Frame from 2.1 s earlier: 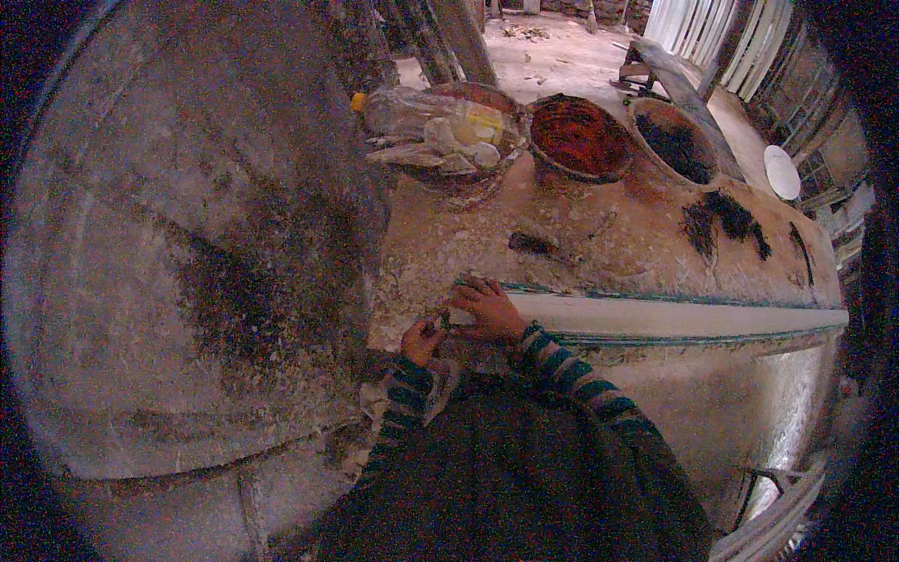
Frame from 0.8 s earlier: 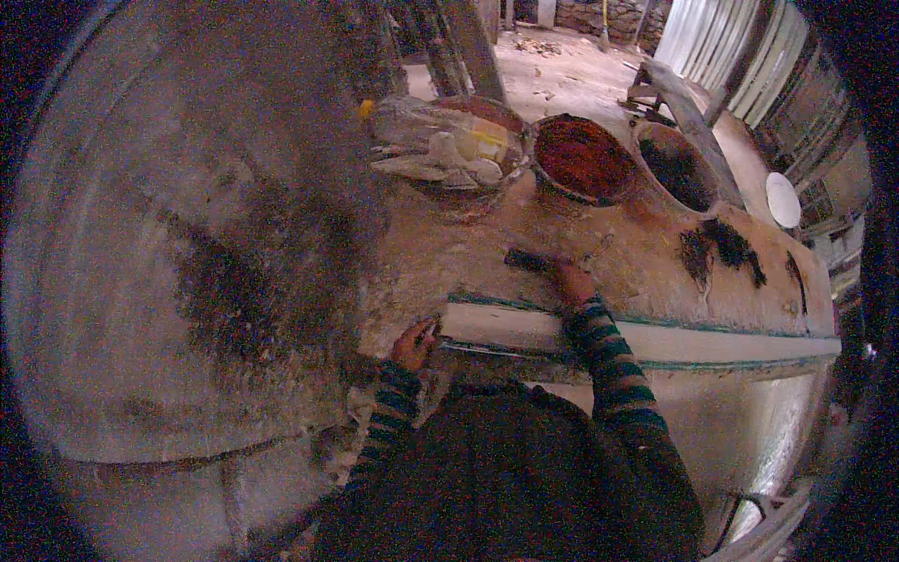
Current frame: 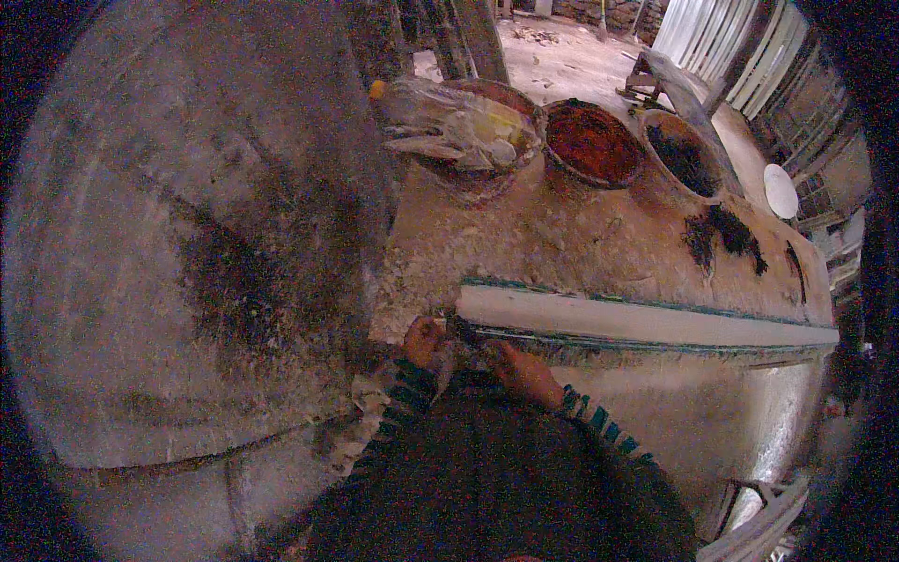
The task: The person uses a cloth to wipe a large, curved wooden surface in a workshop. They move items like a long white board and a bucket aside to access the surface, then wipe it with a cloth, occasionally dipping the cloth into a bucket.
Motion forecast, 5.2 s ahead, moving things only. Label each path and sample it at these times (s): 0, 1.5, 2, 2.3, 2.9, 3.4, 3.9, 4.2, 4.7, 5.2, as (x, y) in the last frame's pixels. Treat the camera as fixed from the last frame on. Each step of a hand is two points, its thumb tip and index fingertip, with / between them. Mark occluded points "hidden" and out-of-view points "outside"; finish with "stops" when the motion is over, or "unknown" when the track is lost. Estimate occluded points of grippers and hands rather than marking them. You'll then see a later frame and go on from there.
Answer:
metal putty knife: (475, 339) (469, 330) (460, 327) (447, 331) (475, 325) (472, 335) (461, 326) (452, 333) (437, 334) (450, 329)
left hand: (440, 326)/(438, 321) (462, 327)/(457, 317) (458, 329)/(452, 318) (458, 330)/(451, 319) (451, 315)/(445, 306) (444, 314)/(435, 307) (448, 312)/(442, 307) (455, 324)/(449, 319) (441, 320)/(436, 316) (432, 309)/(427, 307)
right hand: (493, 368)/(497, 343) (486, 358)/(488, 342) (463, 354)/(471, 359) (453, 353)/(460, 351) (493, 356)/(496, 338) (489, 367)/(486, 339) (471, 344)/(472, 331) (446, 354)/(447, 334) (438, 353)/(432, 331) (457, 350)/(461, 343)

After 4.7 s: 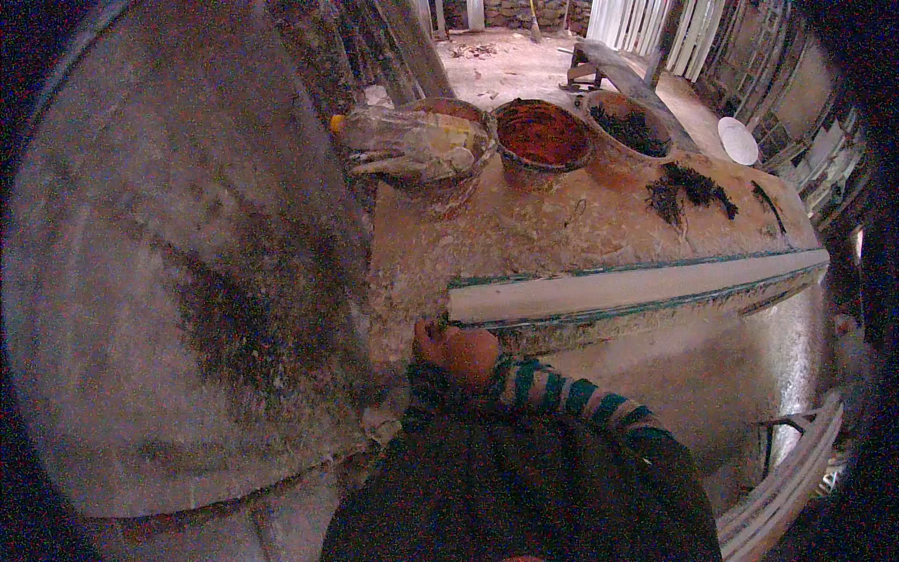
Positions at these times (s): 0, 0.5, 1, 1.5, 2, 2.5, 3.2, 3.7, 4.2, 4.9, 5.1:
long white plaster mold with teal edges: (646, 285) (646, 277) (650, 284) (649, 279) (651, 277) (645, 280) (664, 296) (696, 295) (695, 291) (688, 287) (699, 281)
metal putty knife: (441, 327) (453, 321) (446, 324) (463, 321) (551, 279) (537, 297) (584, 295) (609, 243) (595, 239) stops
left hand: (441, 323)/(436, 321) (431, 315)/(425, 314) (439, 323)/(433, 320) (436, 326)/(430, 319) (454, 317)/(453, 304) (453, 331)/(450, 318) (434, 343)/(426, 334) (404, 353)/(385, 347) (570, 342)/(557, 323) (639, 294)/(612, 265) (635, 289)/(608, 264)
right hand: (446, 346)/(436, 326) (464, 340)/(466, 334) (449, 337)/(449, 327) (477, 352)/(481, 343) (570, 302)/(571, 294) (556, 318)/(555, 310) (597, 323)/(598, 306) (620, 261)/(615, 239) (682, 272)/(683, 272) (680, 266)/(683, 262) (687, 267)/(684, 256)

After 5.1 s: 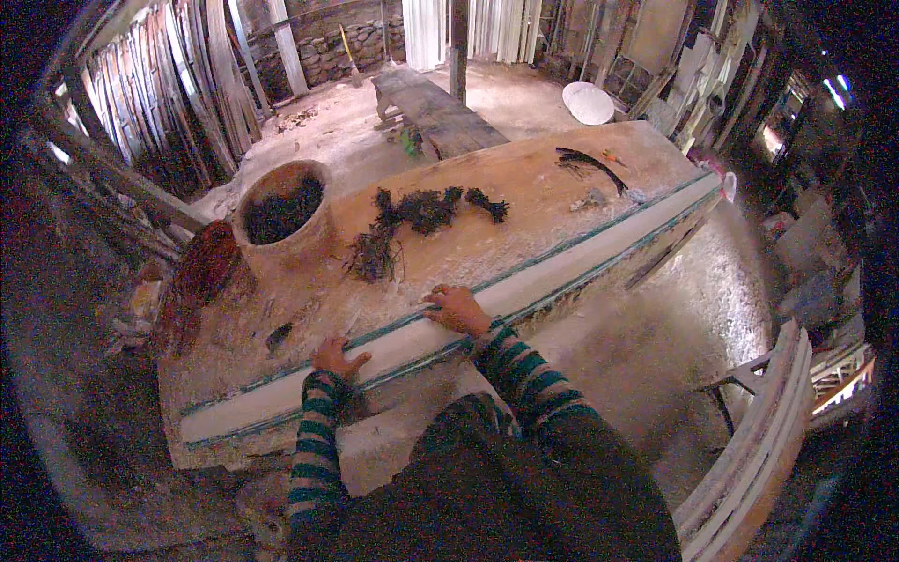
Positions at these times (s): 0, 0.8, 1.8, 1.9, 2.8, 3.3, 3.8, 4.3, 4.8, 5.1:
long white plaster mold with teal edges: (464, 318) (550, 298) (542, 313) (531, 339) (511, 346) (515, 344) (541, 330) (555, 347) (562, 357) (550, 375)
left hand: (371, 358)/(344, 338) (513, 298)/(489, 308) (476, 314)/(455, 310) (425, 373)/(402, 380) (409, 414)/(411, 406) (412, 415)/(407, 405) (380, 423)/(376, 417) (378, 464)/(372, 459) (414, 489)/(406, 481) (453, 482)/(444, 475)
right hand: (422, 315)/(423, 301) (573, 263)/(585, 258) (592, 280)/(588, 269) (596, 284)/(591, 270) (600, 284)/(592, 267) (600, 288)/(592, 265) (584, 287)/(576, 266) (577, 320)/(578, 305) (585, 307)/(581, 310) (600, 290)/(599, 292)

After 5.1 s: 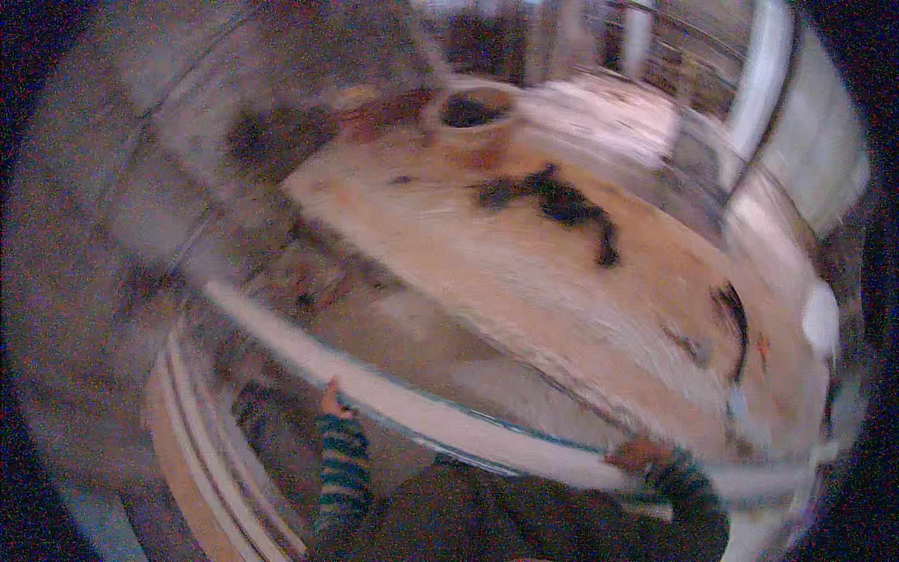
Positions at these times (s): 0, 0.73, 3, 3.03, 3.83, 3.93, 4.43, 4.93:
long white plaster mold with teal edges: (471, 436) (431, 401) (331, 485) (334, 494) (321, 537) (313, 548) (304, 511) (301, 476)
left hand: (328, 379)/(339, 373) (335, 369)/(350, 363) outside outside outside outside outside outside
right hand: (602, 454)/(608, 457) (622, 430)/(636, 422) (334, 255)/(332, 243) (320, 260)/(320, 249) (230, 395)/(228, 381) (226, 411)/(224, 396) (244, 443)/(244, 426) (260, 449)/(262, 428)

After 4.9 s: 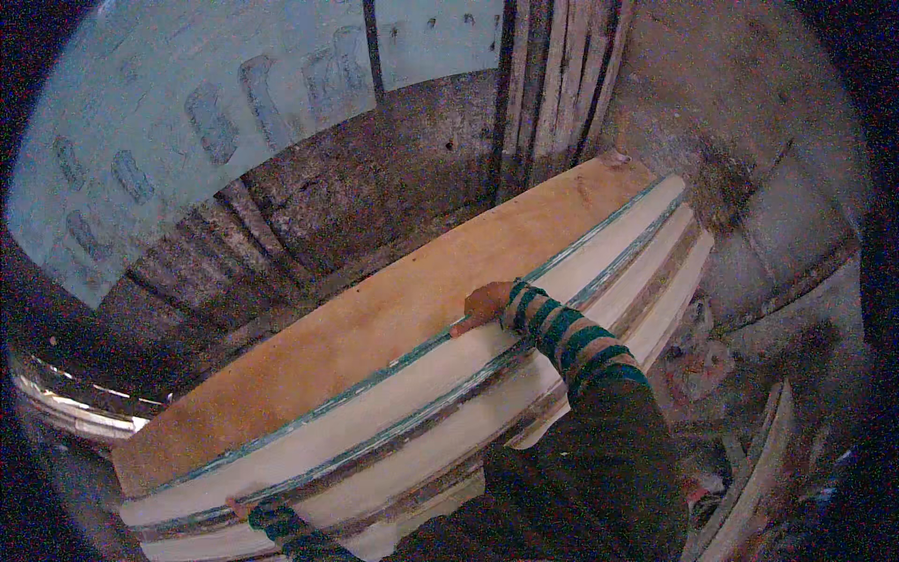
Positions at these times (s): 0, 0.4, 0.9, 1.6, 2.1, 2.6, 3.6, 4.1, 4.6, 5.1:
long white plaster mold with teal edges: (414, 391) (414, 385) (419, 390) (419, 392) (378, 414) (345, 426) (567, 242) stops
left hand: (221, 495)/(231, 479) (223, 496)/(232, 480) (226, 491)/(236, 474) (234, 480)/(244, 459) (247, 487)/(251, 461) (243, 492)/(241, 466) (414, 423)/(397, 389) outside unknown
right hand: (455, 337)/(487, 326) (450, 337)/(480, 322) (460, 340)/(487, 326) (485, 339)/(503, 324) (452, 344)/(464, 339) (427, 354)/(435, 347) (440, 377)/(439, 358) outside outside outside

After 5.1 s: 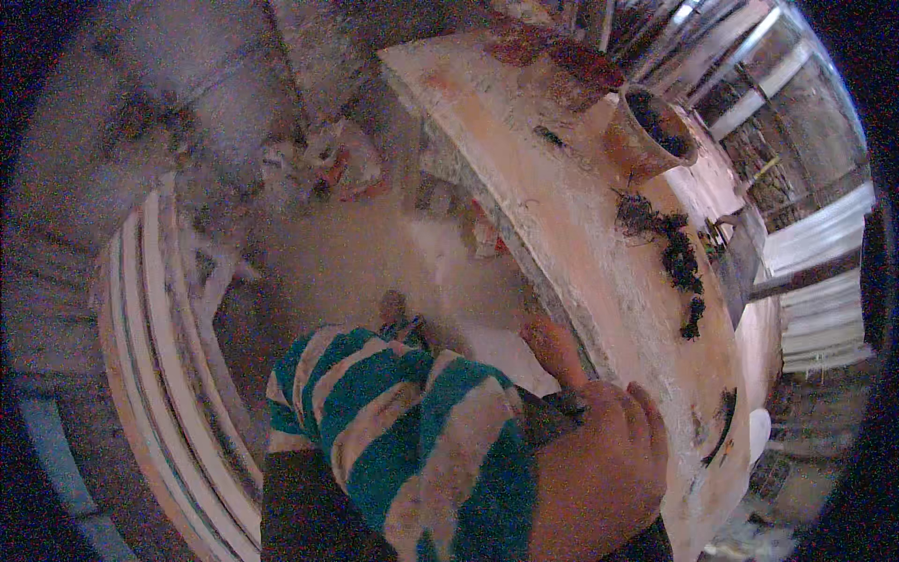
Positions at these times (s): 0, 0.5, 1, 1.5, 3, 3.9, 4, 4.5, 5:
metal putty knife: (553, 139) (553, 139) (555, 180) (590, 234) (569, 535) (687, 516) (690, 515) (671, 514) (668, 501)
small plaster-coated plastic cup: hidden hidden hidden (696, 477) (696, 477) (691, 474) (678, 469) (643, 450) (640, 451)
left hand: (594, 455)/(647, 421) (454, 329)/(518, 322) (458, 208)/(492, 195) (509, 217)/(525, 214) (661, 467)/(672, 465) (690, 450)/(690, 464) (677, 448)/(676, 456) (634, 444)/(638, 424) (626, 454)/(638, 429)
right hand: (522, 332)/(524, 324) (521, 239)/(526, 230) (578, 212)/(587, 201) (561, 255)/(565, 263) (529, 516)/(525, 513) (648, 514)/(644, 507) (650, 511)/(656, 503) (630, 505)/(638, 492) (624, 493)/(632, 483)

